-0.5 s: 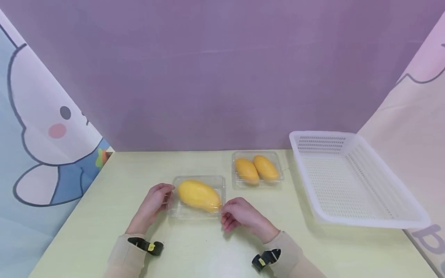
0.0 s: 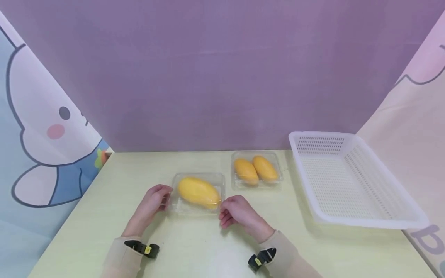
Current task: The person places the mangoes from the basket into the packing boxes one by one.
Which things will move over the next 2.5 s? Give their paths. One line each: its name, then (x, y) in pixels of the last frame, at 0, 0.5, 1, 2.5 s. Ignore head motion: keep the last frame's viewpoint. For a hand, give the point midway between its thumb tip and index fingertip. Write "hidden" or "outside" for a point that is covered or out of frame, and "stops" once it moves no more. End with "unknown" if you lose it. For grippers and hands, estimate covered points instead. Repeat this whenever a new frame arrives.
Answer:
clear plastic box with one large mango: (197, 194) (198, 190) (200, 188) (200, 176)
right hand: (218, 210) (220, 206) (221, 205) (222, 191)

